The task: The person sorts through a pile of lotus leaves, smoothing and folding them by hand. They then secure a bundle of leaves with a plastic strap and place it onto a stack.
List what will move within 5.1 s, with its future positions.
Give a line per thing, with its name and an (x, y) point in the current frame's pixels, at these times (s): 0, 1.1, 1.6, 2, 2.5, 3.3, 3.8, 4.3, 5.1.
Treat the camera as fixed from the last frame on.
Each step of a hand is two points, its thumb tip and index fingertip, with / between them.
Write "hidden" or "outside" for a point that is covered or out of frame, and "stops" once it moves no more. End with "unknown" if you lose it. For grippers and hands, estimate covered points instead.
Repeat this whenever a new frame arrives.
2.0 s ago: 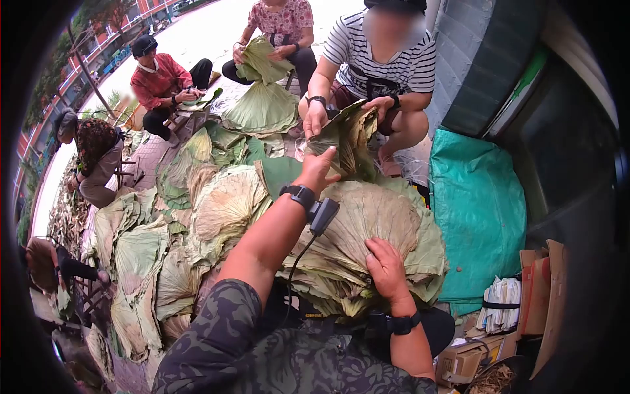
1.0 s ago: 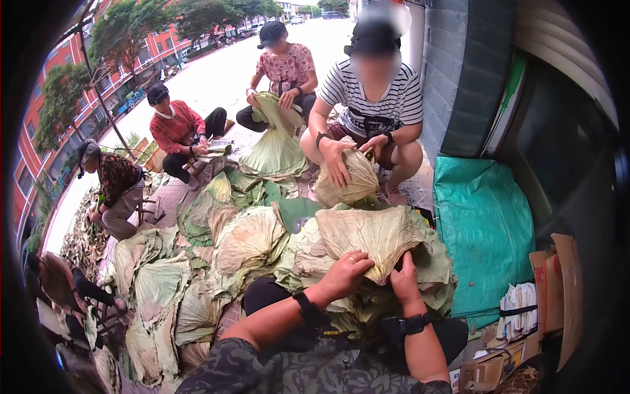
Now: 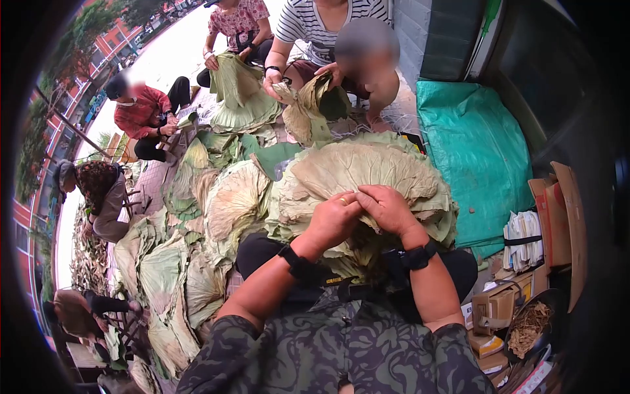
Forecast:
dried beige lotus leaf: hidden (302, 111) (351, 175) (343, 176) (344, 175) (349, 175) (349, 175) (349, 175) hidden
dried tan lotus leaf: hidden hidden hidden hidden hidden hidden hidden (332, 114) (342, 167)
left hand: (356, 216)/(365, 204) (297, 120)/(293, 112) (374, 207)/(371, 186) (387, 222)/(370, 193) (381, 234)/(366, 203) (379, 241)/(367, 208) (358, 215)/(357, 207) (306, 121)/(290, 129) (353, 192)/(348, 188)
right hand: (362, 197)/(363, 185) (362, 207)/(362, 193) (373, 207)/(374, 200) (388, 186)/(389, 173) (365, 199)/(363, 191) (356, 204)/(353, 196) (357, 200)/(353, 193) (353, 210)/(353, 196) (355, 208)/(356, 195)

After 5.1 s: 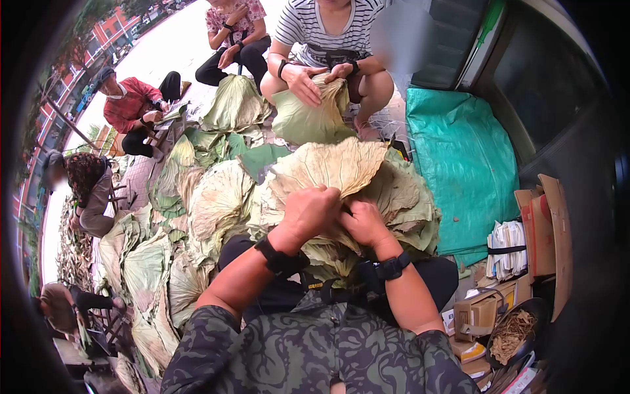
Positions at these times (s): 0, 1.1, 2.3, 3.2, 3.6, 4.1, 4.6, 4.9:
dried tan lotus leaf: (328, 171) (343, 181) (347, 187) (347, 187) (347, 187) (347, 187) hidden hidden
large pale green lotus leaf: hidden hidden hidden hidden (311, 111) (318, 84) (349, 177) (359, 179)
left hand: (337, 199)/(331, 196) (369, 244)/(353, 203) (356, 252)/(348, 211) (311, 154)/(291, 154) (296, 111)/(296, 120) (296, 103)/(294, 95) (347, 214)/(351, 201) (360, 211)/(361, 198)
right hand: (338, 215)/(340, 202) (362, 208)/(361, 201) (341, 206)/(343, 199) (345, 209)/(345, 198) (345, 211)/(346, 199) (345, 210)/(346, 200) (348, 208)/(349, 205) (361, 207)/(362, 203)

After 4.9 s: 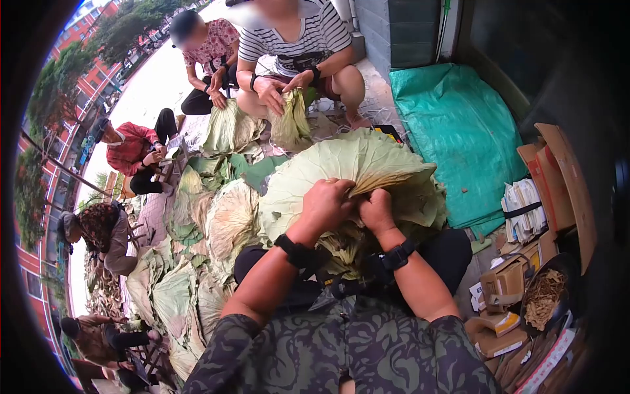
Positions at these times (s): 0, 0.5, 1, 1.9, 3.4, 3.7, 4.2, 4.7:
small pale lotus leaf: hidden hidden hidden hidden (284, 122) (283, 119) (322, 179) (324, 179)
left hand: (351, 198)/(351, 186) (357, 212)/(349, 193) (358, 217)/(349, 196) (304, 170)/(303, 168) (279, 132)/(280, 131) (257, 133)/(260, 128) (331, 213)/(331, 205) (356, 221)/(348, 191)
right hand: (353, 195)/(355, 191) (391, 192)/(394, 176) (398, 193)/(399, 181) (339, 209)/(338, 198) (340, 209)/(339, 198) (340, 209)/(339, 197) (343, 207)/(350, 200) (362, 191)/(366, 174)

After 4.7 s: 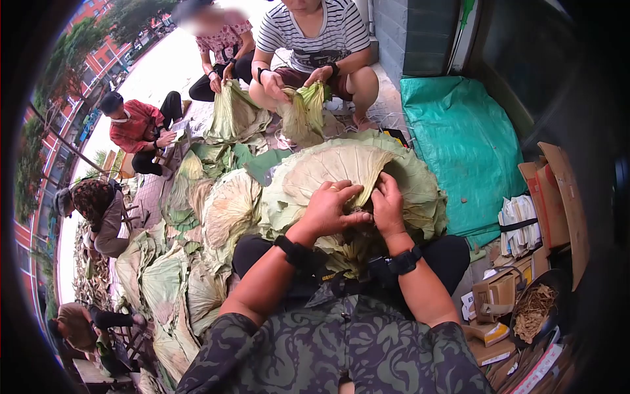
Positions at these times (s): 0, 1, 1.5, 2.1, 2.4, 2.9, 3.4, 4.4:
dried beige lotus leaf: hidden hidden (289, 113) (337, 161) (334, 170) (342, 168) (364, 163) (335, 166)
left hand: (364, 217)/(358, 187) (285, 117)/(279, 125) (269, 117)/(271, 114) (336, 199)/(338, 186) (349, 205)/(353, 191) (365, 210)/(367, 196) (359, 224)/(360, 210) (358, 222)/(358, 202)
right hand: (372, 188)/(376, 173) (339, 205)/(340, 190) (338, 206)/(340, 191) (354, 191)/(356, 176) (370, 175)/(379, 157) (388, 180)/(412, 158) (346, 195)/(346, 191) (339, 186)/(334, 186)

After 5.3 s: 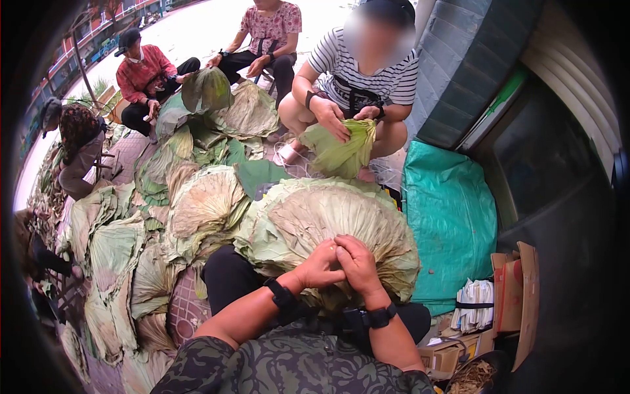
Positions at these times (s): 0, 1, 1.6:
small green lotus leaf: hidden (329, 149) (343, 137)
left hand: (345, 275)/(351, 260) (322, 160)/(307, 165) (331, 164)/(335, 158)
right hand: (339, 249)/(337, 239) (328, 259)/(334, 242) (334, 254)/(341, 239)

